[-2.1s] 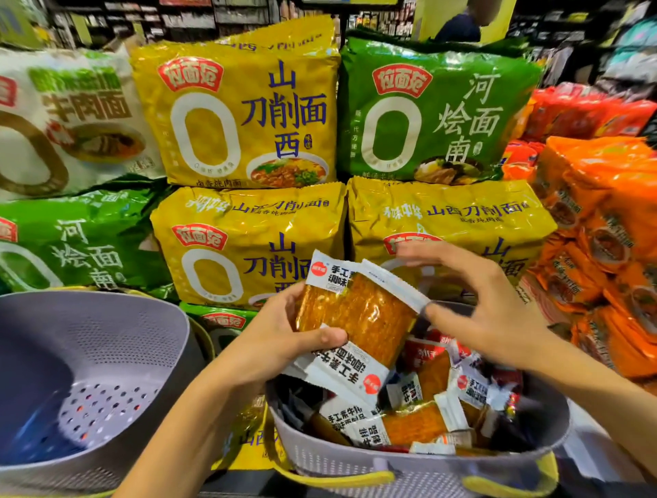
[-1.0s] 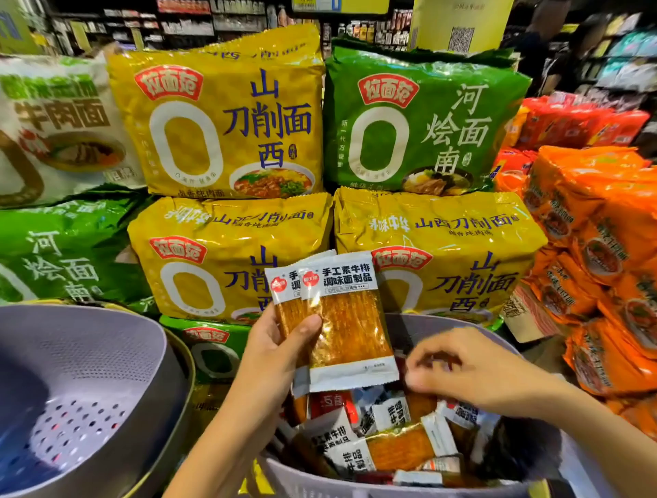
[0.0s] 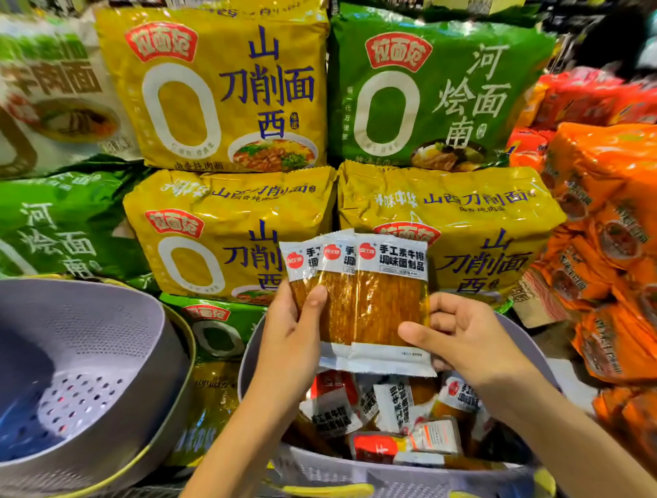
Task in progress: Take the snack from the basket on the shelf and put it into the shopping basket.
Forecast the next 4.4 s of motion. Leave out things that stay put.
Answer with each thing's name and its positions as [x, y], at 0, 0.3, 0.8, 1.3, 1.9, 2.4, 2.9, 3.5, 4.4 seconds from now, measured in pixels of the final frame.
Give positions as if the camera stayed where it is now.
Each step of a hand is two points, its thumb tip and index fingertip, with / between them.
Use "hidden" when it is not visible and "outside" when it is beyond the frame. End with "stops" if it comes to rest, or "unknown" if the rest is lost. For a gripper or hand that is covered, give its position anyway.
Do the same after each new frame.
stack of white and brown snack packets: [361, 303] [338, 300] [213, 287] [235, 279] [245, 275] [251, 269] [253, 270] [251, 273] [256, 280]
bunch of red and white tofu packets: hidden hidden [325, 357] [377, 352] [388, 392] [403, 306] [390, 403] [390, 403] [375, 402]
left hand: [317, 282]/[321, 259] [347, 279]/[326, 254] [218, 282]/[197, 264] [234, 271]/[216, 250] [230, 266]/[230, 245] [236, 259]/[232, 240] [239, 261]/[236, 242] [238, 262]/[235, 241] [245, 270]/[244, 246]
right hand: [396, 332]/[396, 308] [356, 325]/[358, 296] [326, 344]/[352, 335] [410, 359]/[397, 349] [355, 330]/[359, 310] [409, 292]/[420, 294] [414, 329]/[416, 326] [460, 280]/[468, 287] [351, 384]/[411, 386]

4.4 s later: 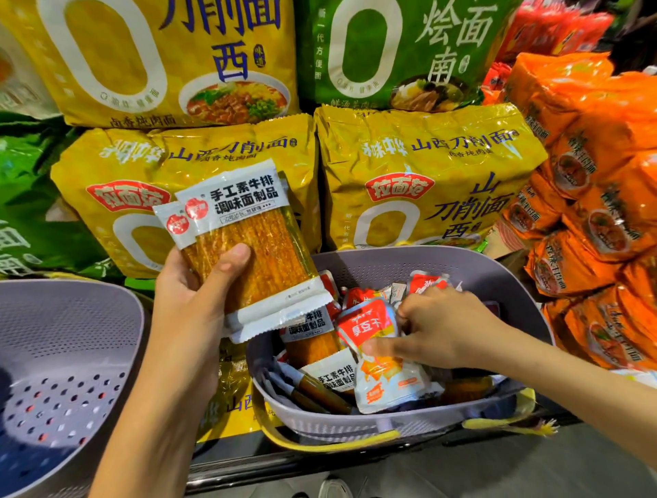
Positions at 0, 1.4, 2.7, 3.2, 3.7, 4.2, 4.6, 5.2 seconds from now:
stack of white and brown snack packets: [248, 255] [309, 433] outside hidden hidden hidden hidden outside
bunch of red and white tofu packets: [382, 354] outside hidden hidden hidden hidden hidden hidden
left hand: [238, 246]/[224, 216] [293, 393]/[313, 413] outside unknown
right hand: [359, 343]/[414, 334] outside unknown

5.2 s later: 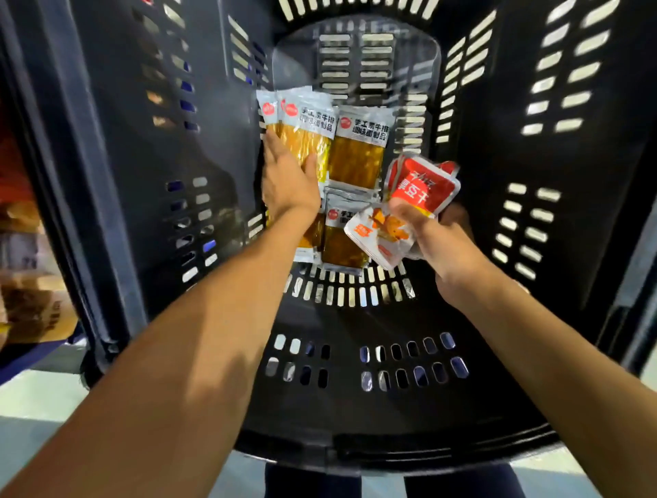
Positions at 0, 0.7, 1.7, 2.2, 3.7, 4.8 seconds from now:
bunch of red and white tofu packets: [403, 211] [394, 216] [397, 250] hidden hidden hidden
left hand: [311, 150]/[265, 125] [331, 151]/[266, 111] [296, 176]/[270, 144] outside unknown
right hand: [389, 203]/[395, 209] [380, 212]/[382, 221] [380, 233]/[401, 225] unknown

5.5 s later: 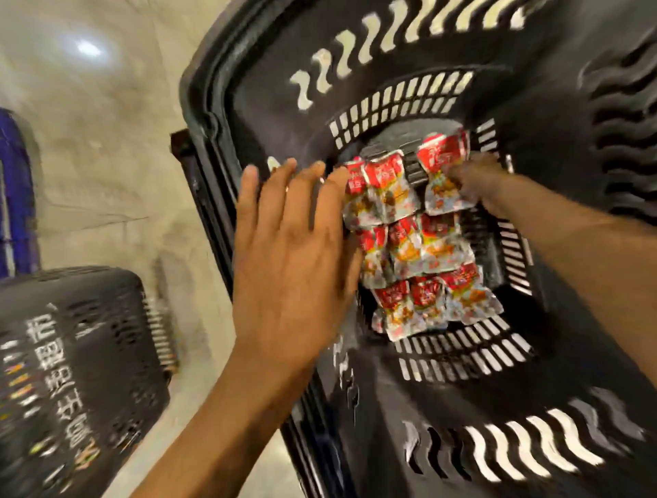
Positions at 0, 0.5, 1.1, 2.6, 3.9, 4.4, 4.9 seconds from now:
bunch of red and white tofu packets: [448, 171] [428, 181] [429, 182] hidden hidden hidden hidden
left hand: [350, 235]/[332, 172] [336, 235]/[325, 178] [351, 229]/[340, 182] unknown
right hand: [446, 169]/[449, 169] [421, 178]/[432, 177] [434, 175]/[446, 158] unknown

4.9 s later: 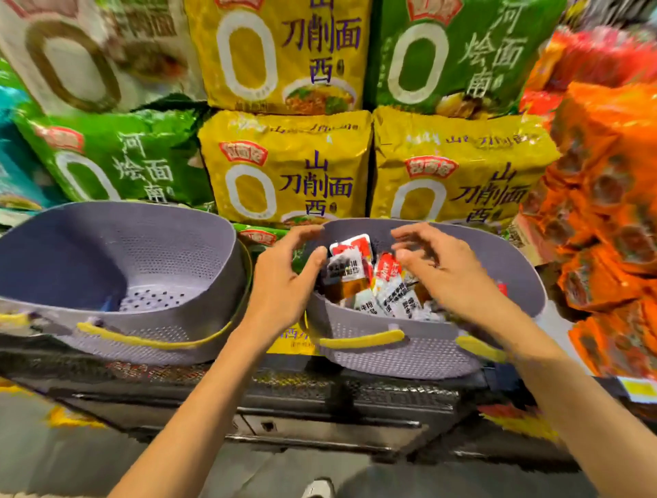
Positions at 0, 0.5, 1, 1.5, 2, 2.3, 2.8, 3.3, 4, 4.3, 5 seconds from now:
second stack of white and brown snack packets: [344, 279] [354, 252] [332, 199] [324, 196] [360, 213] [353, 209] [342, 206] [367, 218] [290, 223] [297, 228] [295, 230]
second bunch of red and white tofu packets: hidden hidden [358, 265] [358, 265] [358, 265] [358, 265] [358, 265] [358, 265] [360, 283] [369, 285] [353, 249]
left hand: [325, 244]/[328, 228] [335, 229]/[329, 203] [339, 195]/[343, 182] [312, 184]/[321, 175] [356, 200]/[353, 183] [361, 212]/[349, 182] [340, 208]/[339, 181] [345, 185]/[359, 186] [287, 211]/[288, 204] [296, 218]/[295, 207] [291, 217]/[291, 209]
right hand: [390, 250]/[384, 237] [364, 243]/[374, 237] [359, 263]/[367, 258] [400, 201]/[415, 204] [391, 192]/[402, 191] [406, 190]/[403, 192] [389, 248]/[396, 251] [372, 177]/[382, 172] [357, 302]/[369, 281] [370, 312]/[379, 287] [358, 261]/[356, 253]

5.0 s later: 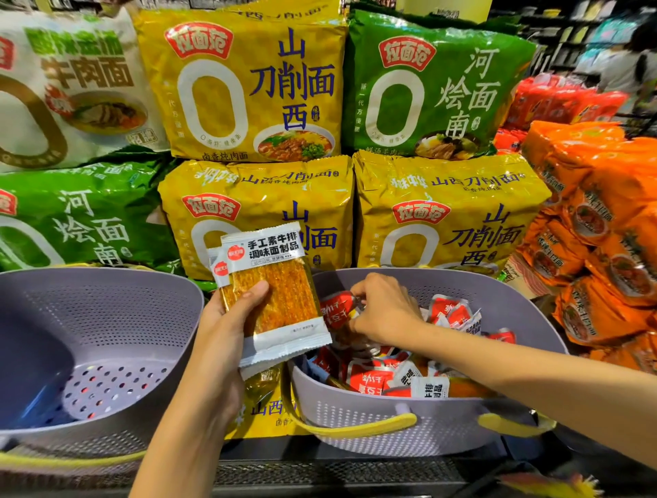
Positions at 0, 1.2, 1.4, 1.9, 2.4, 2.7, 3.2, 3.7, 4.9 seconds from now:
second stack of white and brown snack packets: [273, 296] [256, 289] [256, 292] [259, 292] [248, 309] [248, 315] [270, 320] [253, 317] [241, 326]
second bunch of red and white tofu packets: [344, 313] [381, 331] [384, 334] [404, 309] [378, 327] [369, 344] [376, 355] [396, 338] [365, 363]
left hand: [268, 283]/[268, 270] [250, 275]/[253, 264] [249, 276]/[253, 264] [252, 277]/[255, 262] [239, 294]/[245, 283] [241, 299]/[245, 285] [265, 304]/[264, 291] [245, 301]/[243, 285] [234, 311]/[232, 299]
right hand: [348, 320]/[345, 311] [404, 335]/[377, 323] [406, 338]/[382, 328] [398, 318]/[397, 311] [372, 340]/[372, 328] [369, 352]/[348, 340] [376, 370]/[371, 350] [397, 346]/[369, 335] [339, 363]/[336, 339]

